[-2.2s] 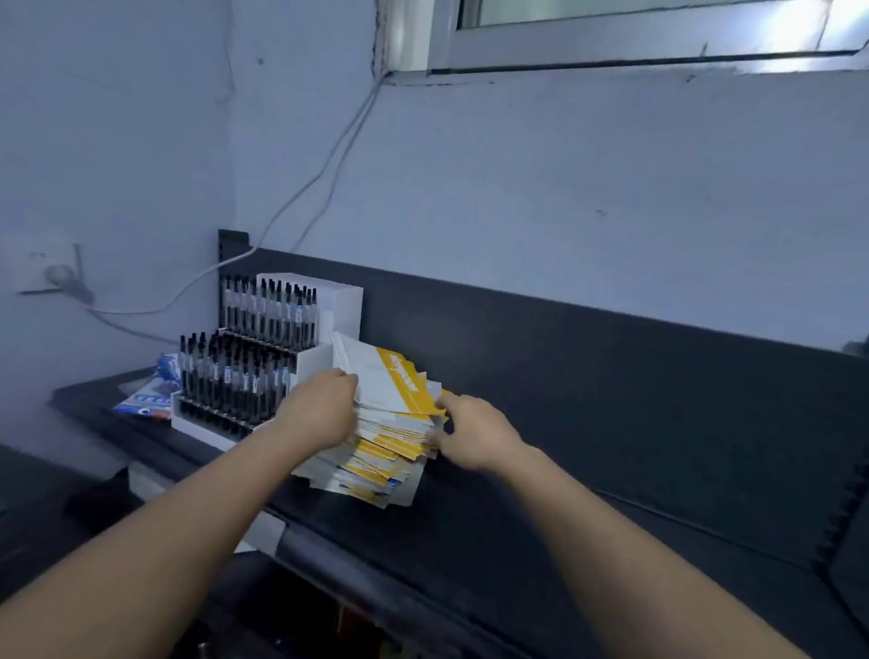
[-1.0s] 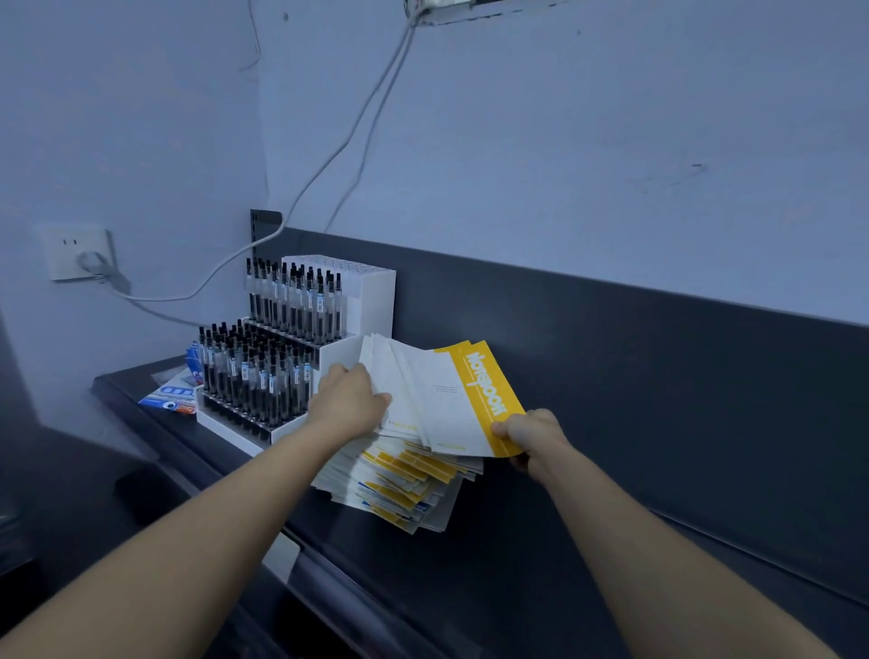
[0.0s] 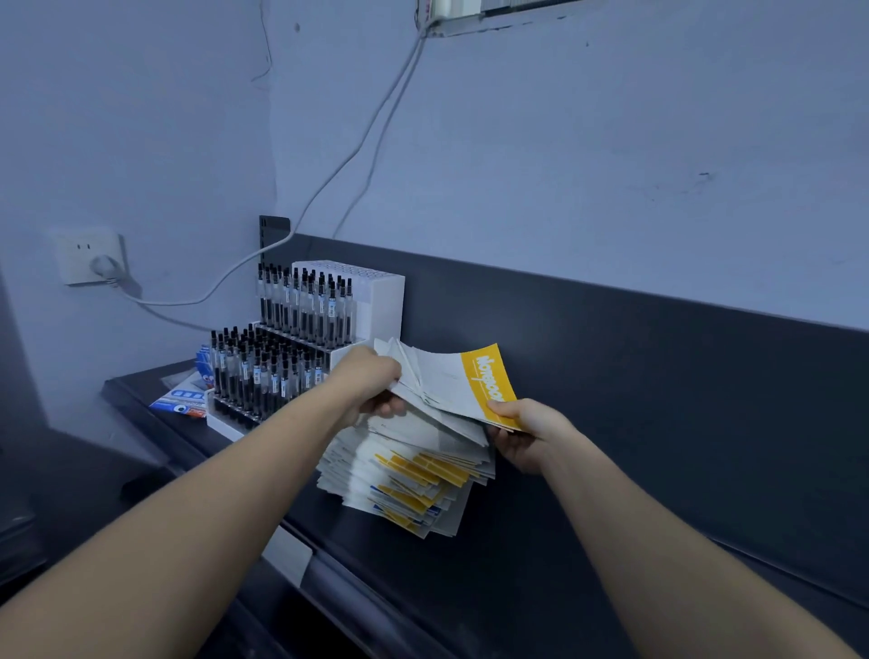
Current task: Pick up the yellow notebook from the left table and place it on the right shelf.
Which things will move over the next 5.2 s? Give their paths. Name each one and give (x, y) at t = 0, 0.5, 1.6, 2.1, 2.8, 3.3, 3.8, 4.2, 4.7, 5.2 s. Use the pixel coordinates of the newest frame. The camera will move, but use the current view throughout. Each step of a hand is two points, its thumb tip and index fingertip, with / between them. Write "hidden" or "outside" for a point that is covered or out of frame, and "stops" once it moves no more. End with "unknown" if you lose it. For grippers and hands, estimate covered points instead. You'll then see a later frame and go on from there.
yellow and white notebook bunch: (455, 383) (466, 407) (519, 397) (495, 406) (518, 396) (557, 365) (613, 396) (847, 453) outside hidden
gray and white notebook bunch: (428, 428) (415, 442) (457, 417) (449, 437) (453, 441) (480, 405) (500, 376) (592, 413) outside outside
left hand: (387, 379)/(390, 372) (381, 385)/(388, 392) (412, 418)/(411, 422) (391, 410)/(403, 417) (446, 410)/(425, 383) (482, 405)/(475, 405) (475, 399)/(472, 378) (543, 432)/(547, 406) outside outside
right hand: (483, 411)/(486, 413) (499, 441)/(508, 431) (540, 438)/(537, 433) (519, 441)/(521, 436) (540, 439)/(544, 424) (570, 417)/(576, 400) (635, 441)/(642, 426) (862, 508)/outside outside unknown

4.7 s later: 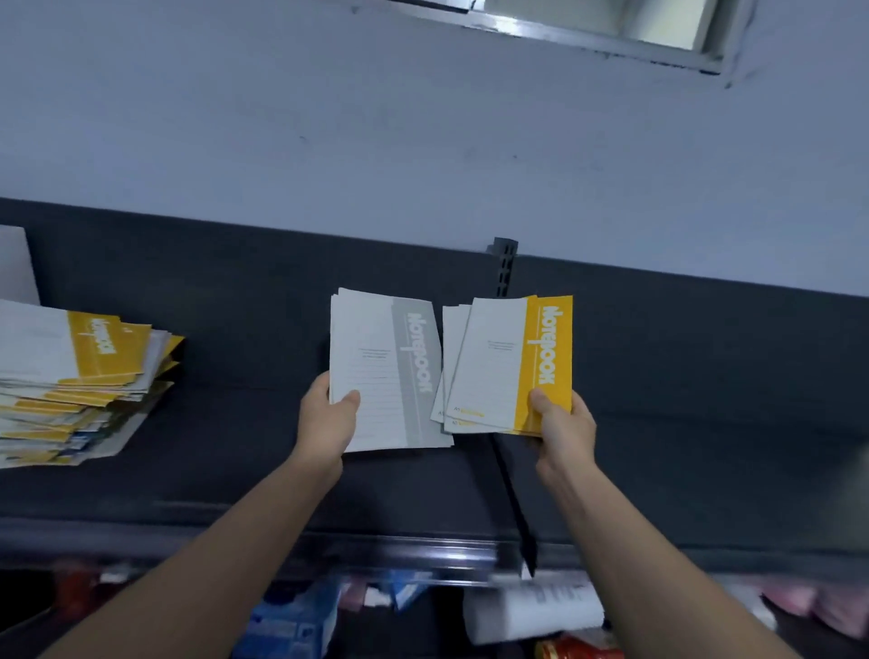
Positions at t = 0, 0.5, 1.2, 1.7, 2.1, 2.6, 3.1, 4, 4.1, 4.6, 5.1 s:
yellow and white notebook bunch: (509, 367) (668, 389) outside outside outside outside outside outside outside outside hidden
gray and white notebook bunch: (387, 371) (545, 386) (735, 411) (808, 427) (821, 442) (865, 494) outside outside outside outside hidden
left hand: (351, 391)/(354, 370) (506, 397)/(506, 377) (689, 418)/(684, 400) (763, 433)/(752, 417) (775, 445)/(776, 437) (812, 491)/(781, 480) (819, 489)/(786, 478) (826, 479)/(792, 466) (817, 478)/(783, 463) (692, 513)/(659, 488) (425, 586)/(388, 552)
right hand: (532, 392)/(537, 382) (695, 442)/(696, 414) outside outside outside outside outside outside outside/(852, 433) (730, 494)/(693, 449) (501, 533)/(467, 474)

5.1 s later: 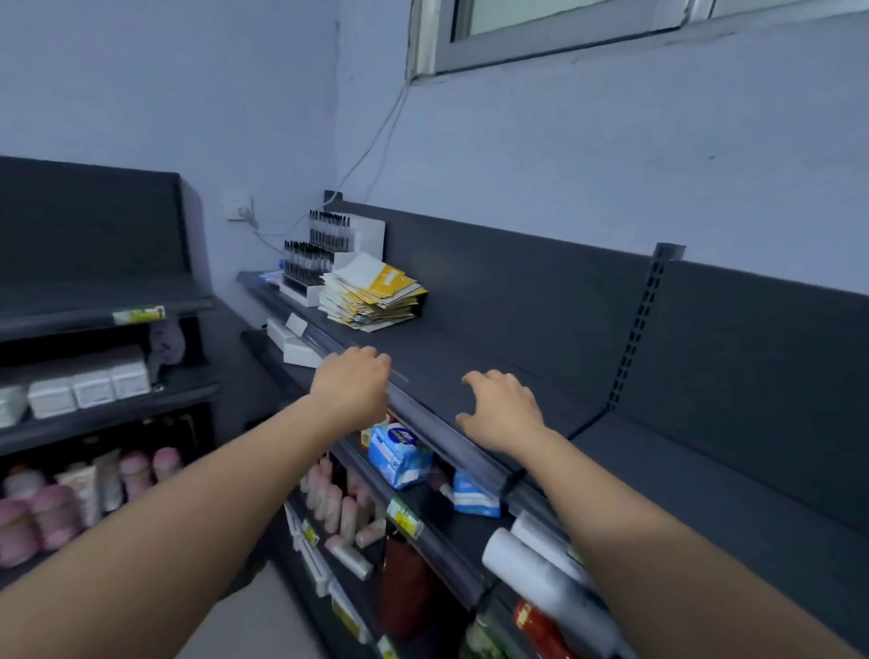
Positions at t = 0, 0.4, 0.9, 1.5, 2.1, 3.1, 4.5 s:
yellow and white notebook bunch: (372, 276) (372, 276) (372, 276) (368, 270) (379, 270) (429, 277) (794, 500)
left hand: (384, 384)/(383, 365) (346, 336)/(345, 327) (342, 298)/(337, 292) (355, 280)/(351, 276) (359, 266)/(357, 271) (402, 287)/(407, 282) (697, 475)/(714, 479)
right hand: (456, 411)/(466, 376) (398, 353)/(406, 329) (379, 309)/(387, 299) (387, 288)/(390, 285) (397, 290)/(396, 286) (449, 308)/(449, 298) outside/(863, 587)

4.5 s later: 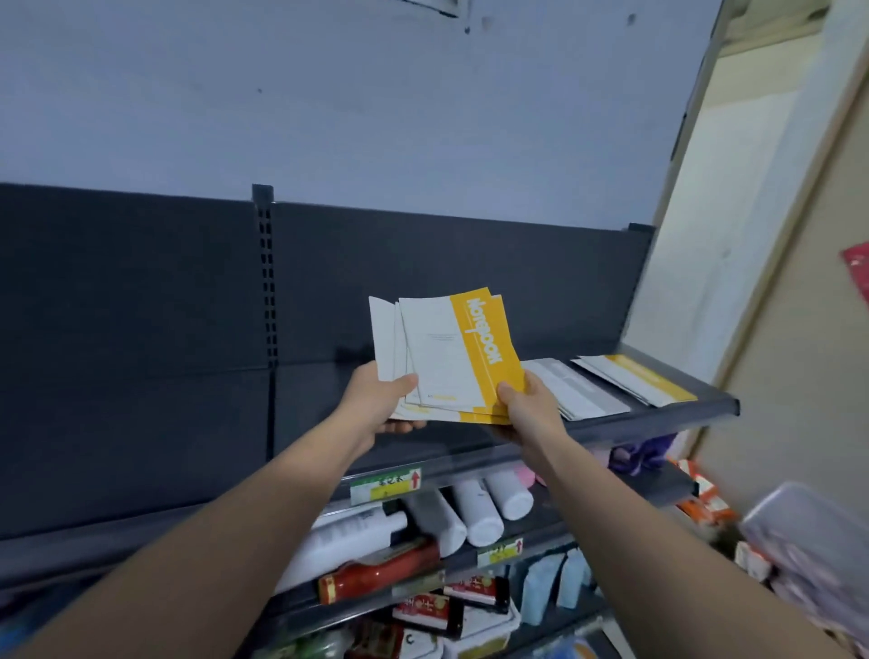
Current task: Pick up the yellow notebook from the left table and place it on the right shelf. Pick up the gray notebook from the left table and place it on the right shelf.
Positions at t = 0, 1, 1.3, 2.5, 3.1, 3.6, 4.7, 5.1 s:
yellow and white notebook bunch: (448, 357) (586, 328) (618, 349) (619, 372) stops
left hand: (414, 377)/(418, 373) (576, 332)/(575, 337) (611, 352)/(591, 355) (594, 352)/(576, 352) (391, 377)/(366, 364) (46, 509)/outside outside outside
right hand: (503, 387)/(495, 381) (631, 344)/(628, 340) (660, 354)/(658, 350) (623, 347)/(614, 334) (440, 357)/(425, 334) (185, 445)/(168, 406) outside outside

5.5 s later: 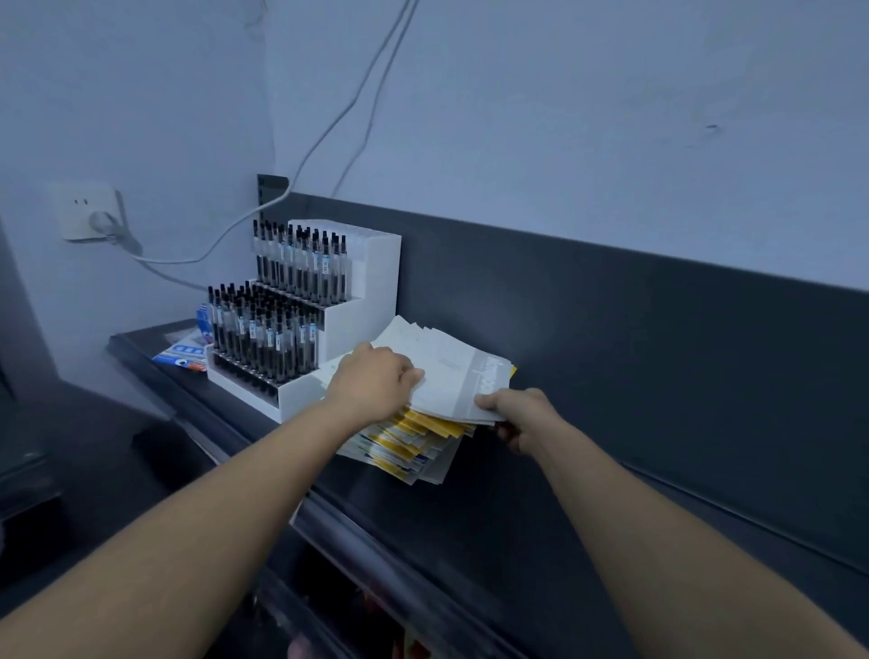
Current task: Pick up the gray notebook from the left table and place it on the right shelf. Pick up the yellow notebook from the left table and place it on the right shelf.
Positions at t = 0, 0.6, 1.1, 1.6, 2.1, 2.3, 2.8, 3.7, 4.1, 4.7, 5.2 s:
gray and white notebook bunch: (448, 375) (461, 365) (522, 351) (666, 436) outside outside hidden hidden hidden hidden hidden
left hand: (415, 363)/(405, 386) (419, 346)/(412, 365) (485, 387)/(469, 380) (625, 479)/(594, 453) outside outside unknown
right hand: (478, 404)/(495, 404) (501, 387)/(500, 391) (570, 379)/(559, 369) (746, 490)/(733, 470) outside outside unknown

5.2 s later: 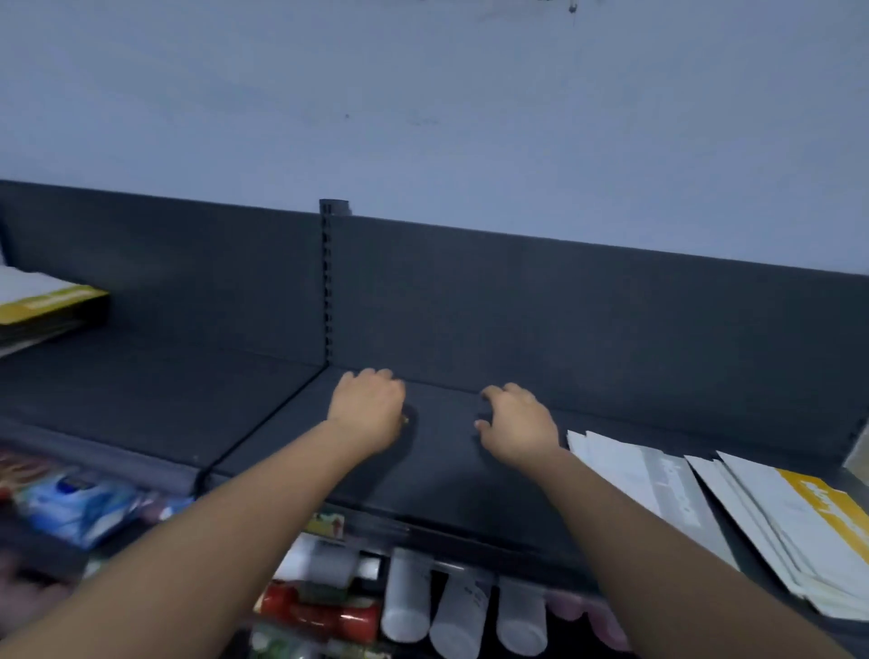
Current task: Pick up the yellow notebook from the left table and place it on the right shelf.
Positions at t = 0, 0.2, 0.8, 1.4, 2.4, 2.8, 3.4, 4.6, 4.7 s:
left hand: (407, 407)/(394, 390) (293, 395)/(279, 378) outside outside outside outside outside outside outside
right hand: (478, 414)/(486, 393) (367, 399)/(377, 371) (58, 384)/(81, 358) outside/(7, 318) (11, 311)/(47, 314) (37, 301)/(47, 303) (40, 292)/(39, 295) (4, 303)/(20, 305) outside/(32, 310)

